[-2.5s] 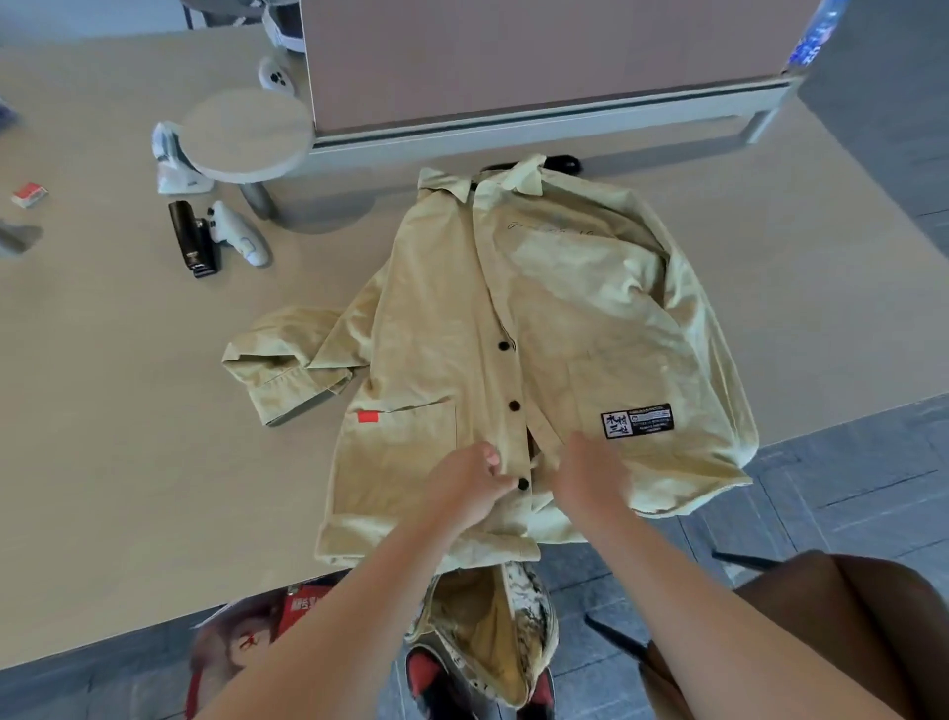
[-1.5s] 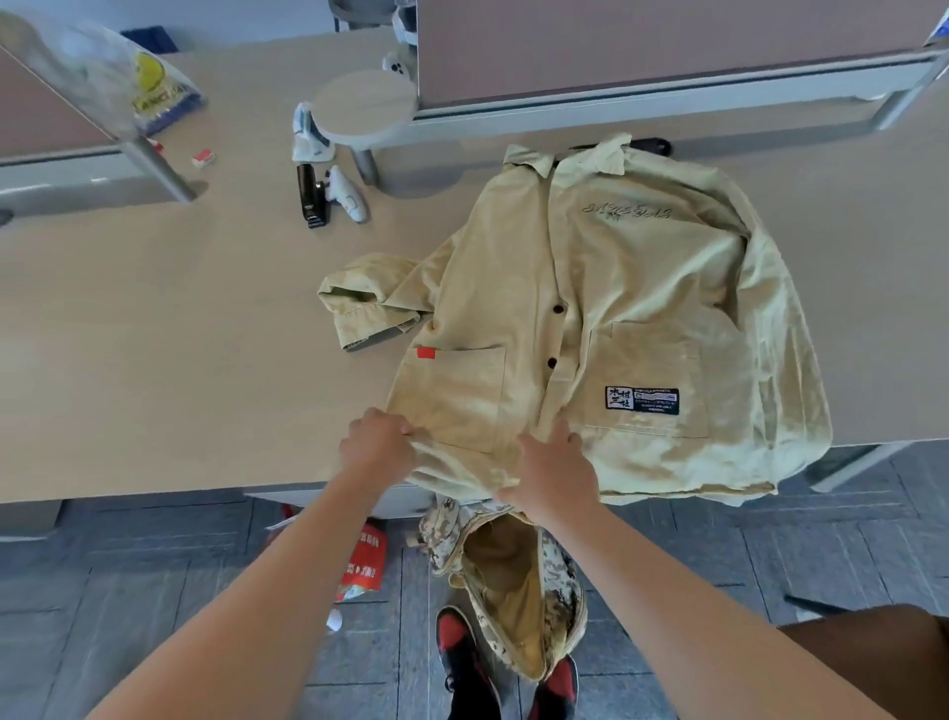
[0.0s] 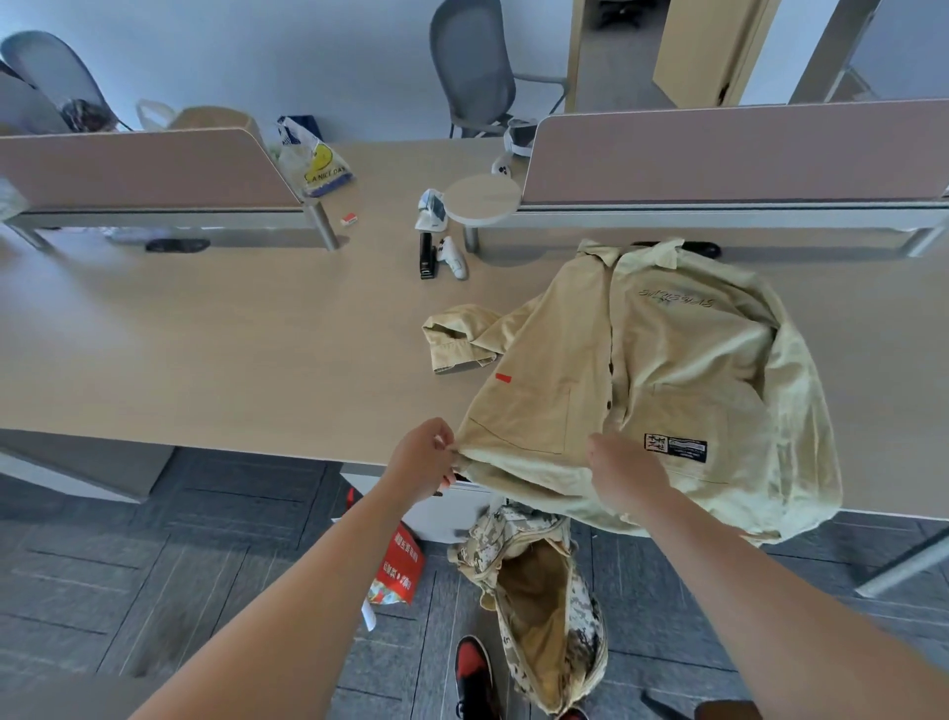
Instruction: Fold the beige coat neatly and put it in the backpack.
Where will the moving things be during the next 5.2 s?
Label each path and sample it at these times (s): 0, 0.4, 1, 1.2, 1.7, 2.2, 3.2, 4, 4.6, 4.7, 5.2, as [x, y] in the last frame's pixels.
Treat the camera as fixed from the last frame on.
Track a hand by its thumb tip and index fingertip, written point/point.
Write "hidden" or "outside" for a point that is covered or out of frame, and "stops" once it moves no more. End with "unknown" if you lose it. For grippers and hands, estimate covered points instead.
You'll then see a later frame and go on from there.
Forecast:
beige coat: [645, 389] [653, 391] [654, 389] [655, 392] [639, 395] [639, 395] [615, 363] [629, 360] [631, 365] [631, 369] [648, 400]
left hand: [448, 453]/[449, 451] [467, 439]/[462, 431] [472, 443]/[471, 437] [460, 476]/[470, 477] [443, 363]/[451, 367] [447, 275]/[446, 275] [441, 185]/[436, 174] [510, 137]/[487, 160] [528, 256]/[502, 277] [530, 301]/[508, 319] [550, 446]/[541, 461]
right hand: [612, 460]/[599, 458] [513, 455]/[526, 435] [575, 441]/[560, 433] [560, 480]/[560, 482] [535, 383]/[533, 397] [499, 284]/[499, 283] [515, 243]/[510, 243] [563, 245]/[563, 253] [559, 251]/[553, 239] [585, 246]/[582, 231] [573, 390]/[579, 396]

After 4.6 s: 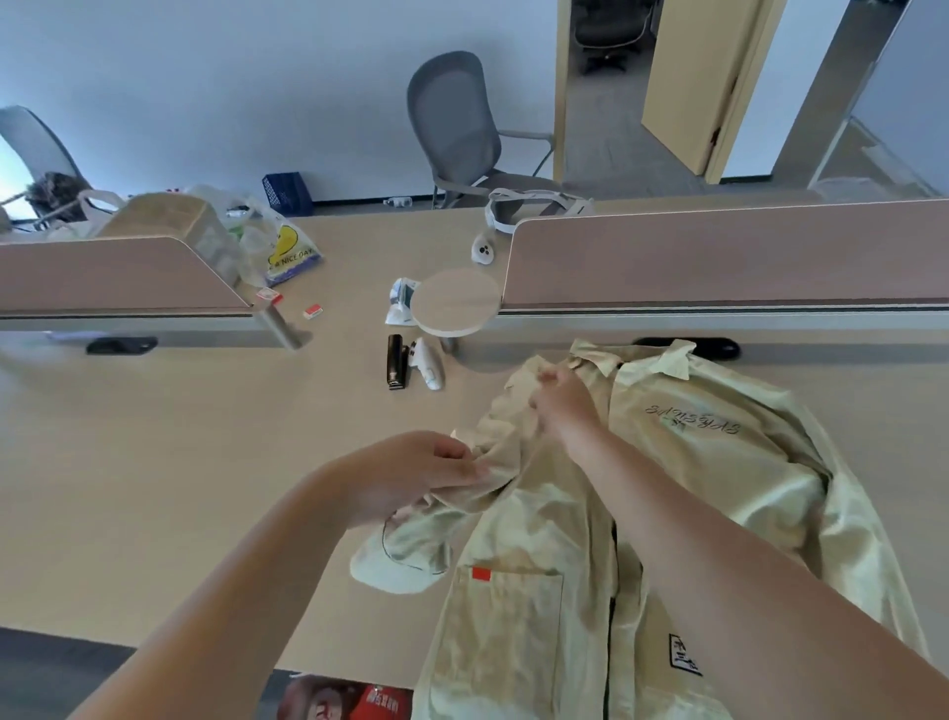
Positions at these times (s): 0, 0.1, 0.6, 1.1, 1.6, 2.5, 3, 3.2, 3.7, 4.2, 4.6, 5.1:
beige coat: [645, 542] [644, 543] [667, 557] [669, 565] [651, 561] [629, 558] [641, 561] [645, 557] [645, 552] [626, 554] [626, 554] [645, 549]
left hand: [494, 478]/[459, 496] [499, 538]/[470, 551] [541, 696]/[529, 710] [519, 477]/[519, 478] [486, 453]/[489, 458] [495, 586]/[499, 592] [505, 671]/[511, 667] [489, 659]/[499, 664] [463, 631]/[464, 632] [672, 600]/[668, 619] [844, 550]/[848, 570] [884, 551]/[875, 555]
right hand: [544, 401]/[537, 379] [578, 397]/[573, 372] [570, 580]/[579, 576] [592, 520]/[592, 514] [600, 485]/[602, 477] [562, 651]/[587, 640] outside outside outside [755, 700]/[736, 703] outside [937, 621]/[943, 636]

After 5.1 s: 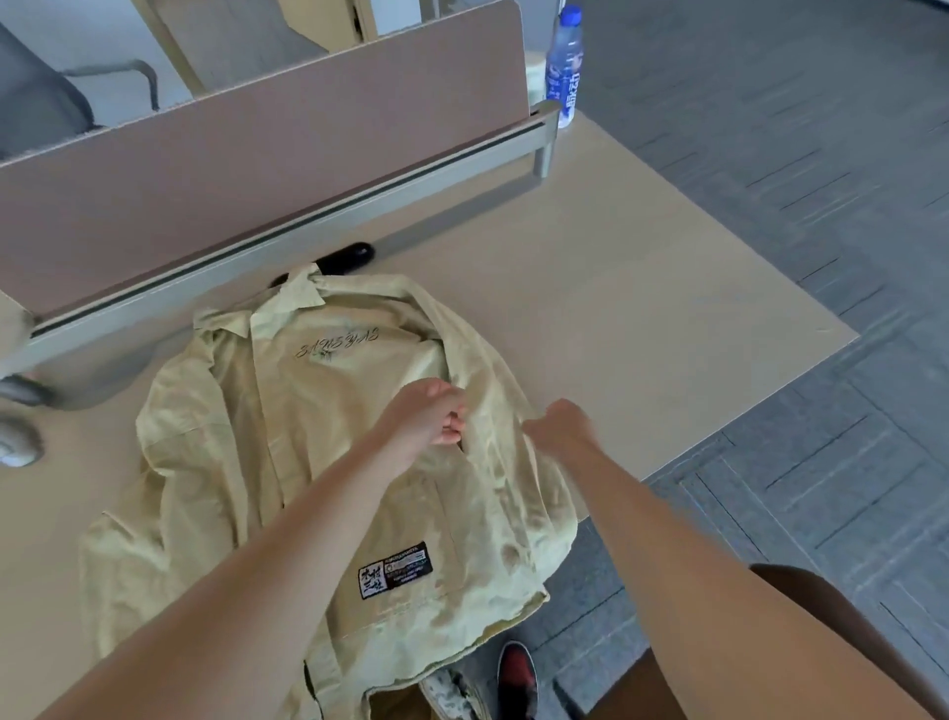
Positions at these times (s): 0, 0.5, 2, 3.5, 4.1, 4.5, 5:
beige coat: [334, 497] [348, 488] [322, 492] [321, 489] [308, 505] [305, 509] [311, 500]
left hand: [460, 397]/[464, 402] [482, 384]/[489, 384] [344, 433]/[353, 439] [364, 427]/[374, 421] [379, 556]/[391, 555] [362, 559]/[379, 553] [372, 606]/[390, 588]
right hand: [530, 424]/[535, 434] [538, 397]/[531, 405] [445, 504]/[460, 504] [451, 411]/[464, 421] [471, 560]/[475, 555] [451, 566]/[502, 539] [461, 586]/[477, 583]

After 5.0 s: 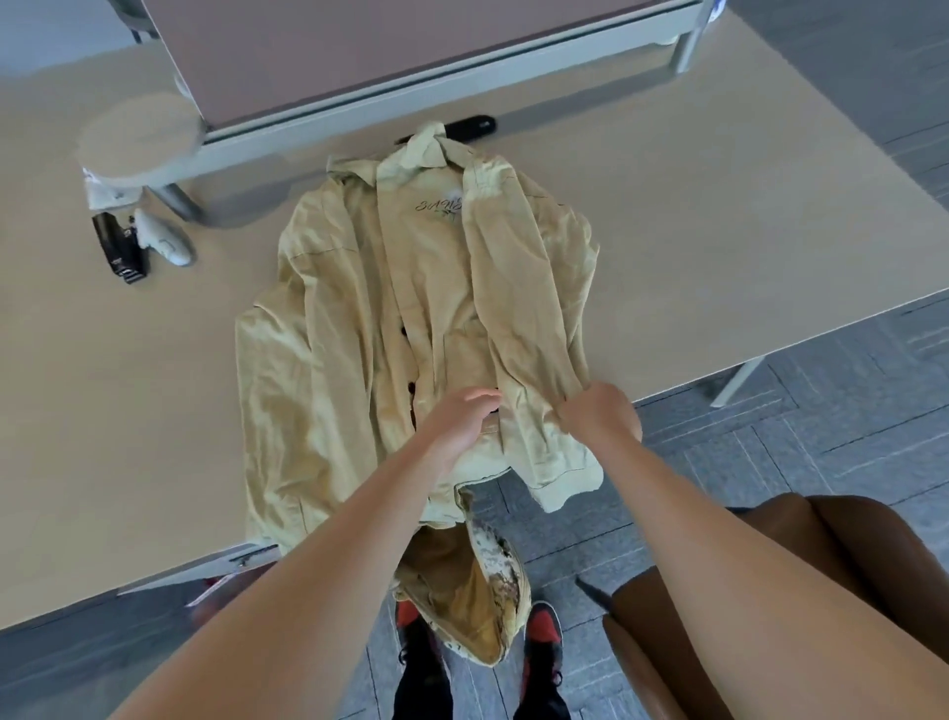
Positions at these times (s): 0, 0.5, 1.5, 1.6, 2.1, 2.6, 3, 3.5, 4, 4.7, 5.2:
beige coat: [423, 334] [390, 339] [296, 360] [293, 367] [345, 310] [360, 280] [341, 299] [331, 323] [309, 342] [351, 318] [350, 314]
left hand: [494, 398]/[507, 392] [488, 356]/[476, 372] [246, 486]/[248, 484] [244, 437]/[232, 425] [359, 210]/[357, 208] [381, 209]/[384, 215] [251, 215]/[249, 216] [292, 275]/[258, 285] [211, 249]/[271, 276] [286, 226]/[265, 223] [267, 255]/[263, 263]
right hand: [561, 413]/[574, 415] [485, 360]/[484, 354] [281, 387]/[281, 398] [311, 351]/[306, 364] [412, 173]/[410, 178] [416, 168]/[414, 165] [282, 156]/[283, 171] [296, 228]/[349, 252] [253, 230]/[250, 253] [340, 185]/[324, 159] [355, 180]/[352, 174]

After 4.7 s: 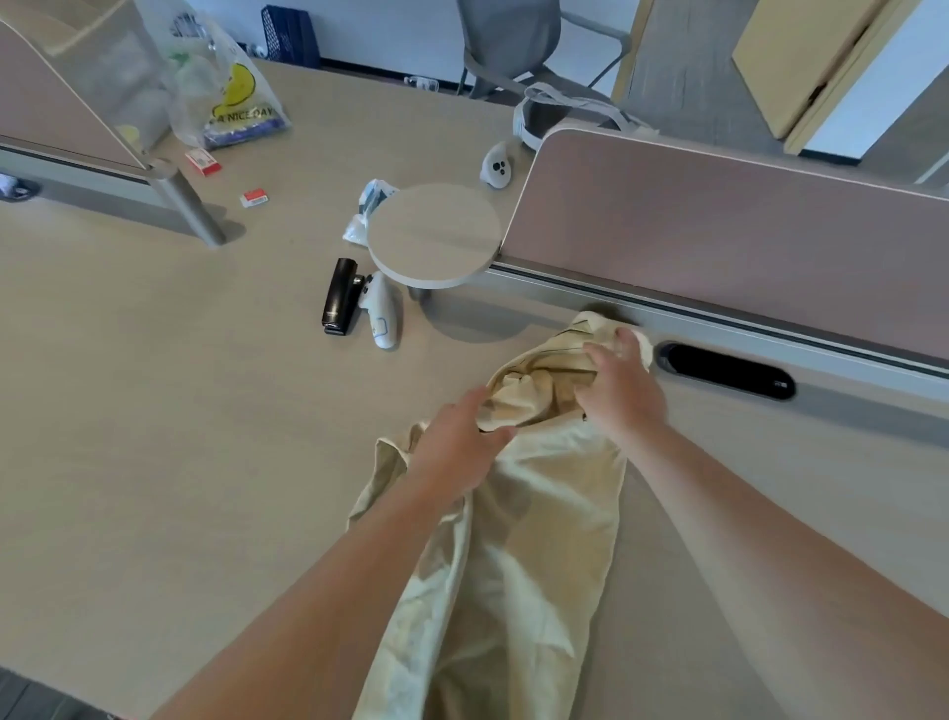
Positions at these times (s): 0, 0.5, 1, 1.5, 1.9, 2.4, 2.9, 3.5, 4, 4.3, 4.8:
beige coat: [512, 564] [508, 535] [485, 593] [427, 644] [414, 656] [431, 670] outside outside [431, 683] [437, 626] [478, 602]
left hand: [511, 423]/[486, 390] [463, 411]/[453, 413] [460, 468]/[454, 446] [338, 671]/[341, 636] [296, 656]/[282, 686] outside outside outside [344, 569]/[358, 582] [351, 587]/[366, 603] [467, 583]/[496, 571]
right hand: [587, 385]/[586, 342] [599, 371]/[596, 355] [555, 418]/[556, 399] outside outside outside outside outside [563, 690]/[557, 679] [505, 665]/[545, 607] [594, 646]/[613, 625]

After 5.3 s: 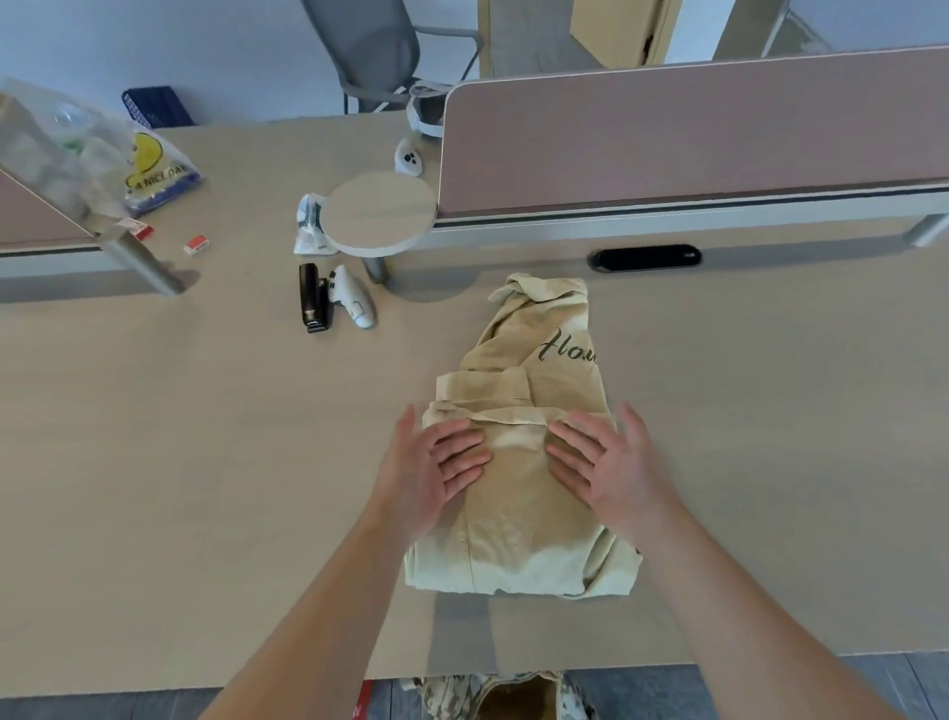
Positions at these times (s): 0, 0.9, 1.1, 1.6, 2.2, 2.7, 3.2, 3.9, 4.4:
beige coat: [522, 453] [526, 457] [522, 453] [514, 455] [583, 509] [609, 429] [600, 393] [573, 406] [571, 408]
left hand: [418, 405]/[475, 430] [480, 555]/[443, 509] [478, 554]/[430, 499] [458, 542]/[447, 486] [472, 473]/[473, 457] [533, 309]/[532, 340] [582, 391]/[578, 353] [567, 364]/[568, 330] [557, 395]/[555, 353]
right hand: [618, 404]/[566, 417] [567, 563]/[600, 501] [556, 564]/[604, 504] [605, 563]/[606, 516] [738, 523]/[750, 484] [706, 360]/[701, 377] [627, 361]/[655, 309] [587, 371]/[607, 337] [580, 401]/[586, 364]

